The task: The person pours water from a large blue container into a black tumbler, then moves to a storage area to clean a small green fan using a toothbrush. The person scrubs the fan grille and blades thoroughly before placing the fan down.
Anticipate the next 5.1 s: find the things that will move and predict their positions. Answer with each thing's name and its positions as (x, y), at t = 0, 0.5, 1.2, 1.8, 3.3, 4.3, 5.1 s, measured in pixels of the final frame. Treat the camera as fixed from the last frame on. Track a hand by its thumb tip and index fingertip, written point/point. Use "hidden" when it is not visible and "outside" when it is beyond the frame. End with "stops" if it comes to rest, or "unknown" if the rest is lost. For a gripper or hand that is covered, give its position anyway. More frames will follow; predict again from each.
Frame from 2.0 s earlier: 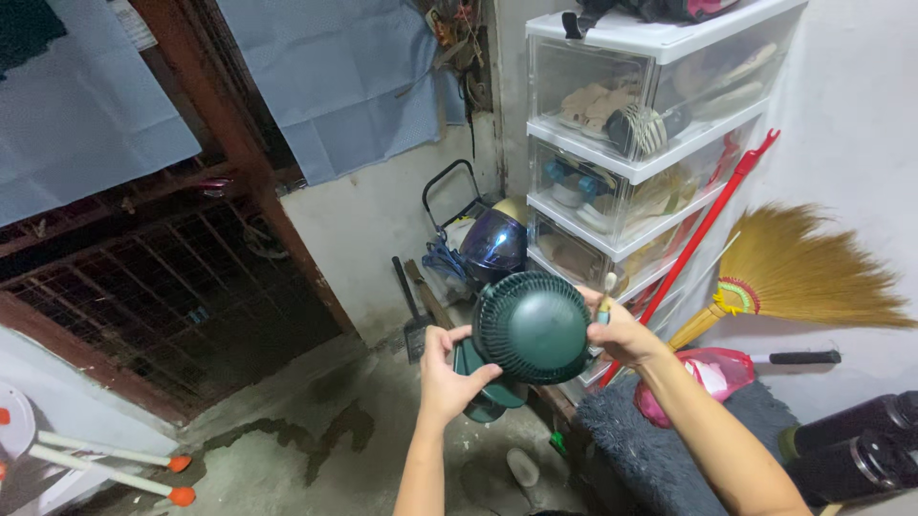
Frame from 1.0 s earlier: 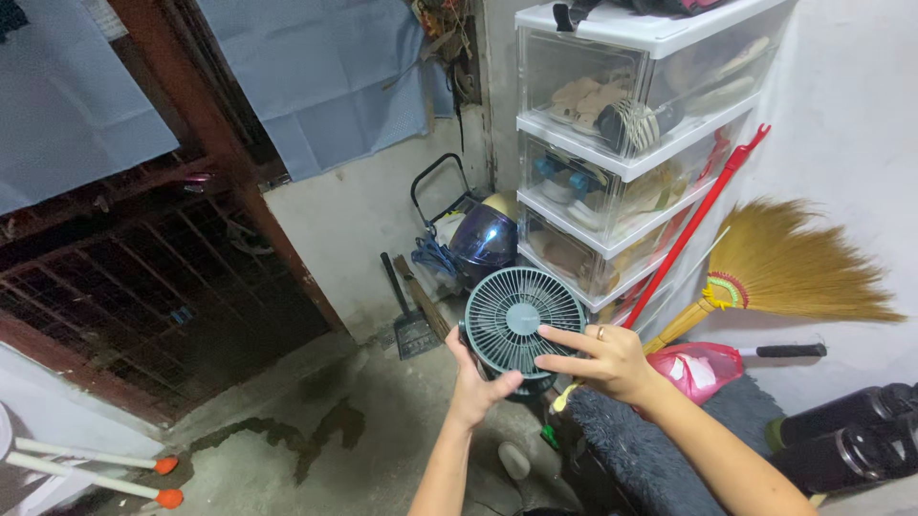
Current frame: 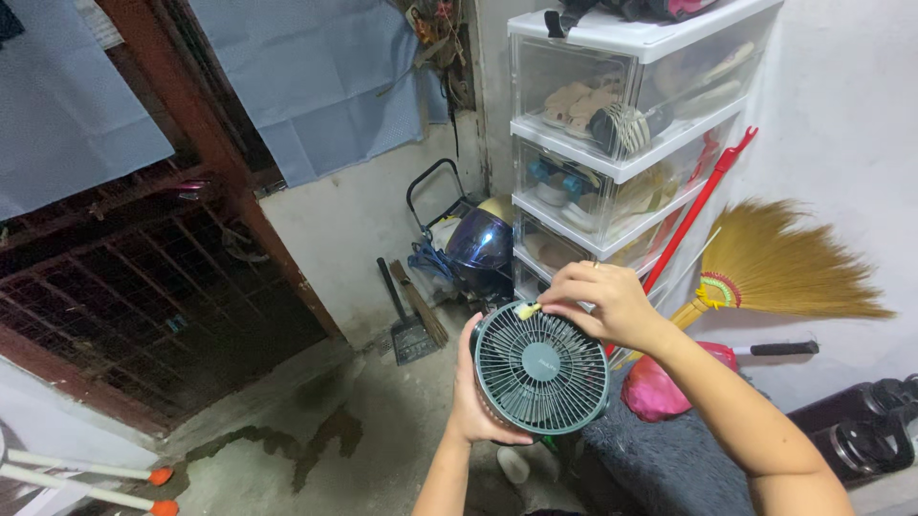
small green fan: (539, 367) (545, 377) (545, 384) (547, 385) (534, 366) (513, 356) (504, 356)
pale yellow toothbrush: (551, 304) (556, 305) (547, 327) (544, 324) (531, 363) (547, 382) (551, 360)
left hand: (532, 437)/(478, 314) (538, 444)/(486, 319) (534, 452)/(487, 322) (537, 452)/(490, 325) (542, 434)/(476, 318) (536, 423)/(443, 329) (532, 415)/(431, 342)
right hand: (551, 315)/(549, 303) (555, 313)/(550, 306) (540, 335)/(544, 325) (543, 331)/(543, 320) (535, 372)/(535, 360) (552, 385)/(553, 376) (554, 366)/(553, 354)

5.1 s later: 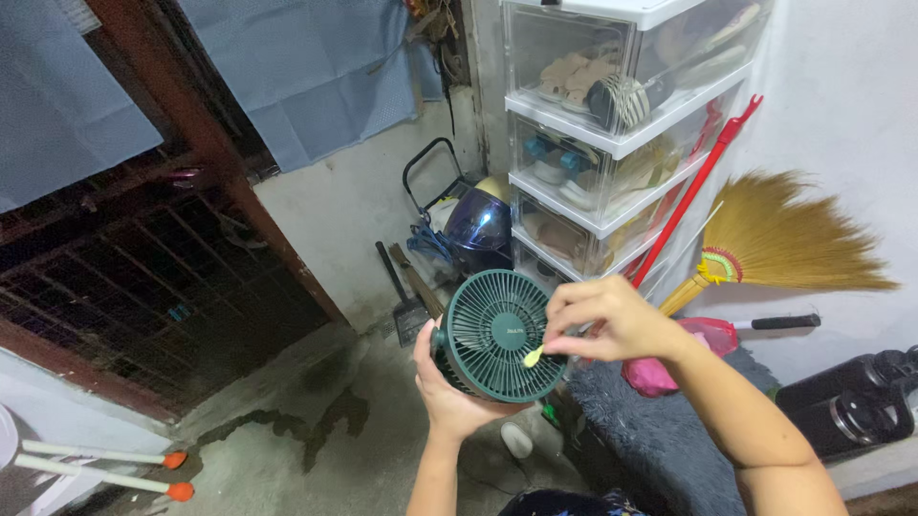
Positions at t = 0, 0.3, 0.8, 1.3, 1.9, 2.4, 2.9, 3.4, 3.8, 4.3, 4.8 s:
small green fan: (503, 337) (501, 338) (498, 338) (505, 343) (510, 350) (519, 355) (522, 358) (521, 361) (524, 365) (522, 362) (518, 357)
pale yellow toothbrush: (551, 343) (549, 347) (565, 331) (578, 316) (583, 307) (566, 300) (564, 294) (548, 277) (524, 308) (530, 328) (528, 338)
left hand: (532, 396)/(430, 323) (530, 399)/(429, 324) (525, 402)/(425, 321) (526, 405)/(430, 324) (531, 412)/(439, 328) (535, 419)/(450, 330) (538, 424)/(449, 330) (537, 428)/(450, 329) (535, 431)/(452, 328) (536, 430)/(453, 327) (532, 422)/(448, 325)
right hand: (554, 348)/(553, 336) (553, 358)/(552, 349) (567, 341)/(564, 331) (574, 328)/(572, 316) (579, 316)/(577, 306) (573, 305)/(570, 294) (566, 299)/(565, 286) (547, 296)/(543, 284) (526, 311)/(525, 301) (534, 337)/(531, 325) (532, 345)/(531, 333)

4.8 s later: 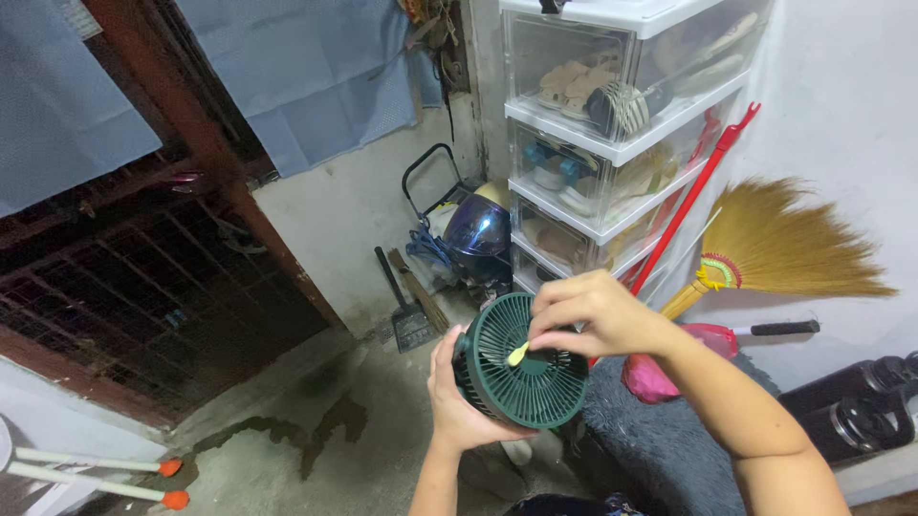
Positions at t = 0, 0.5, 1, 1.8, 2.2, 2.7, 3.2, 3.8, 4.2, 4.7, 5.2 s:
pale yellow toothbrush: (534, 340) (540, 351) (547, 356) (562, 334) (553, 322) (548, 313) (540, 310) (540, 320) (535, 319) (537, 326) (544, 330)
left hand: (537, 425)/(455, 327) (535, 424)/(449, 330) (531, 425)/(443, 331) (527, 424)/(436, 326) (530, 424)/(441, 327) (533, 427)/(449, 329) (540, 430)/(451, 335) (542, 427)/(453, 334) (542, 431)/(454, 333) (543, 431)/(456, 334) (542, 429)/(464, 332)
right hand: (538, 347)/(537, 335) (544, 360)/(543, 349) (551, 367)/(550, 356) (565, 342)/(562, 332) (562, 327)/(559, 317) (555, 320)/(552, 309) (546, 322)/(543, 312) (543, 327)/(538, 319) (541, 328)/(538, 320) (539, 336)/(536, 328) (545, 340)/(540, 332)

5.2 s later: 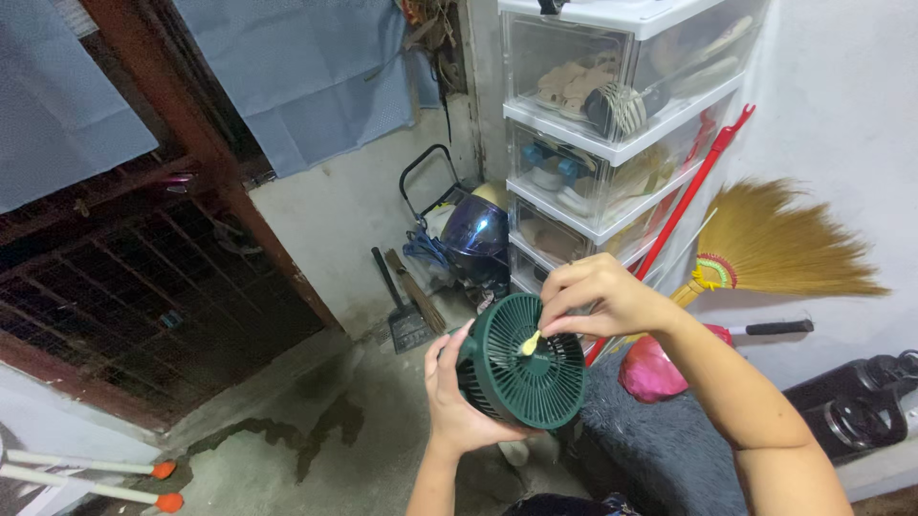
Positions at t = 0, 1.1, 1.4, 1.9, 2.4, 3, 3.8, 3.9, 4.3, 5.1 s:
pale yellow toothbrush: (544, 327) (549, 352) (548, 348) (556, 329) (560, 310) (551, 305) (548, 315) (553, 307) (544, 315) (541, 325)
left hand: (541, 426)/(463, 329) (532, 422)/(443, 327) (530, 421)/(438, 328) (528, 424)/(434, 324) (533, 424)/(441, 329) (538, 428)/(449, 331) (545, 425)/(456, 330) stops
right hand: (545, 337)/(539, 329) (552, 361)/(551, 351) (555, 356)/(553, 347) (560, 341)/(556, 332) (562, 323)/(559, 312) (558, 312)/(554, 303) (554, 321)/(549, 312) (553, 318)/(549, 308) (550, 322)/(546, 316) (549, 330)/(546, 323)

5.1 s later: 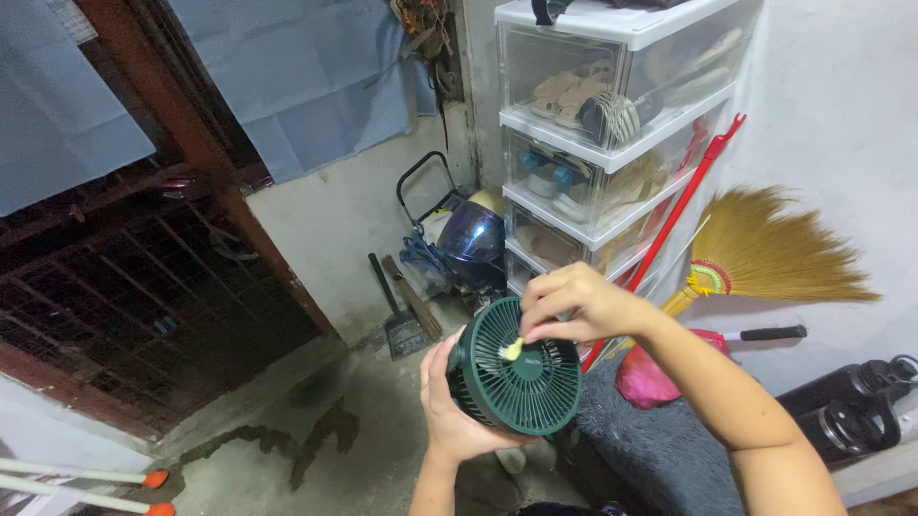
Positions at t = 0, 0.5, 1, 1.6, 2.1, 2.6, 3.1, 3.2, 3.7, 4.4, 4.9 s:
small green fan: (516, 365) (516, 363) (510, 360) (502, 359) (497, 356) (501, 357) (505, 360) stops
pale yellow toothbrush: (528, 333) (526, 345) (533, 338) (535, 360) (547, 343) (545, 325) (546, 321) (555, 313) (548, 315) (531, 317) (515, 327)
left hand: (539, 430)/(451, 338) (539, 431)/(454, 336) (532, 426)/(447, 334) (528, 421)/(437, 337) (524, 418)/(427, 335) (525, 419)/(430, 338) (528, 424)/(435, 339) (528, 425)/(435, 340) (531, 427)/(445, 337) stops
right hand: (536, 337)/(532, 331) (537, 348)/(533, 339) (536, 351)/(534, 342) (539, 365)/(539, 357) (550, 355)/(546, 347) (551, 338)/(546, 330) (556, 326)/(552, 318) (554, 323)/(551, 314) (550, 322)/(546, 315) (537, 324)/(533, 316) (524, 336)/(518, 327)

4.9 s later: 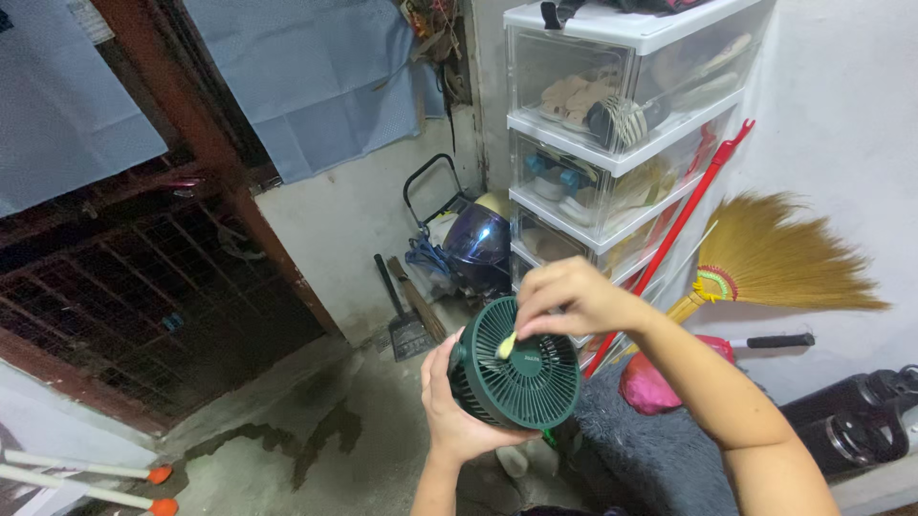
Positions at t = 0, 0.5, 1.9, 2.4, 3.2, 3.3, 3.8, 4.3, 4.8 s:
pale yellow toothbrush: (521, 328) (517, 341) (547, 353) (549, 357) (571, 338) (559, 339) (566, 315) (562, 304) (550, 303)
left hand: (537, 428)/(449, 339) (535, 429)/(448, 341) (534, 424)/(440, 337) (531, 426)/(432, 338) (527, 430)/(427, 342) (528, 430)/(428, 343) (534, 438)/(436, 348) (540, 444)/(447, 352) (539, 440)/(450, 350)
right hand: (529, 338)/(523, 328) (518, 350)/(512, 343) (554, 377)/(554, 367) (559, 370)/(555, 362) (573, 350)/(568, 343) (572, 346)/(565, 337) (570, 332)/(567, 321) (561, 317)/(555, 308) (551, 312)/(545, 301)

